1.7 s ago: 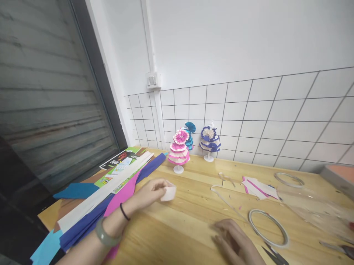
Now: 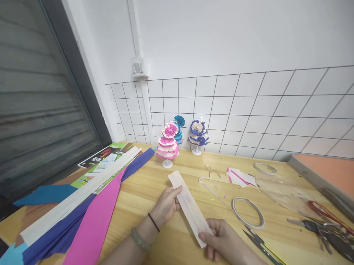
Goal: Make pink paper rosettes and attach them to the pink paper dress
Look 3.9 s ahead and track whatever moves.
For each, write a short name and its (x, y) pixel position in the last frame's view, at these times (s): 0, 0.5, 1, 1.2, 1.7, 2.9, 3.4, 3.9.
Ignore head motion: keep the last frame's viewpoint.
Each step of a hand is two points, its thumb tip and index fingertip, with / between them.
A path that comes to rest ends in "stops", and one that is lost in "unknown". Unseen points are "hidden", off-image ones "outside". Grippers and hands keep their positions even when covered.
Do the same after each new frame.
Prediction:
short pale pink paper strip: (190, 208) (188, 212) (190, 213) (194, 223) (194, 212) (195, 210) (195, 206) (194, 206)
left hand: (185, 188)/(186, 190) (186, 190)/(187, 194) (187, 190)/(190, 194) (192, 193)/(194, 200) (201, 211)/(199, 209) (201, 219)/(201, 216) (202, 217)/(201, 215) (202, 221)/(201, 212)
right hand: (196, 234)/(202, 240) (202, 245)/(193, 213) (204, 238)/(194, 212) (201, 246)/(189, 227) (202, 240)/(192, 233) (203, 234)/(194, 231) stops

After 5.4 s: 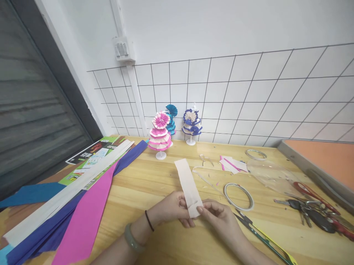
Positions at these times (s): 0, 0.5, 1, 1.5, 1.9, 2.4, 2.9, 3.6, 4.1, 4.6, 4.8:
short pale pink paper strip: (189, 188) (189, 188) (187, 189) (188, 189) (187, 188) (191, 194) (192, 196) (191, 199) (192, 199) (190, 193) (190, 193)
left hand: (199, 217)/(201, 212) (199, 217)/(201, 214) (199, 218)/(201, 213) (198, 213)/(201, 206) (199, 213)/(199, 205) (199, 219)/(202, 208) (199, 212)/(201, 208) (194, 208)/(197, 204) (195, 211)/(199, 208) (198, 212)/(200, 209) (199, 212)/(201, 206)
right hand: (199, 207)/(196, 213) (198, 205)/(198, 210) (197, 208)/(198, 213) (197, 207)/(200, 206) (199, 205)/(202, 200) (199, 205)/(200, 196) (199, 206)/(199, 195) (200, 212)/(193, 206) (199, 213)/(193, 212) stops

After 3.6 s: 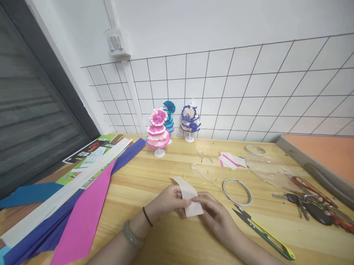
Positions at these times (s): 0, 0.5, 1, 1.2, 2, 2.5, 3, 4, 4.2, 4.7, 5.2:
short pale pink paper strip: (190, 196) (190, 196) (188, 190) (189, 190) (188, 189) (187, 188) (187, 188) (188, 191) (189, 191) (190, 192) (191, 195)
left hand: (193, 205)/(196, 200) (194, 208)/(197, 205) (197, 209)/(199, 205) (197, 209)/(200, 203) (198, 208)/(199, 197) (197, 206)/(197, 196) (197, 203)/(197, 195) (197, 203)/(199, 196) (196, 203)/(198, 195) (198, 204)/(202, 192) (200, 207)/(204, 193)
right hand: (199, 209)/(191, 203) (198, 209)/(191, 208) (199, 205)/(191, 206) (199, 204)/(192, 208) (198, 202)/(197, 211) (198, 202)/(197, 211) (198, 202)/(197, 208) (200, 201)/(197, 194) (199, 203)/(197, 194) stops

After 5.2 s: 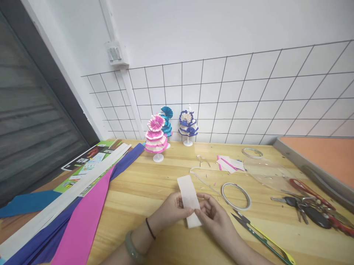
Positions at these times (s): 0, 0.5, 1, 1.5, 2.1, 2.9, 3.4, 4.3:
left hand: (198, 213)/(202, 198) (195, 209)/(198, 199) (194, 209)/(195, 202) (192, 206)/(193, 199) (190, 202)/(190, 193) (191, 205)/(192, 195) (192, 214)/(196, 205) (198, 223)/(199, 218)
right hand: (195, 207)/(195, 197) (197, 206)/(196, 196) (196, 206)/(196, 197) (197, 206)/(196, 197) (197, 209)/(197, 198) (198, 212)/(196, 197) (196, 217)/(189, 214) (196, 212)/(195, 217)

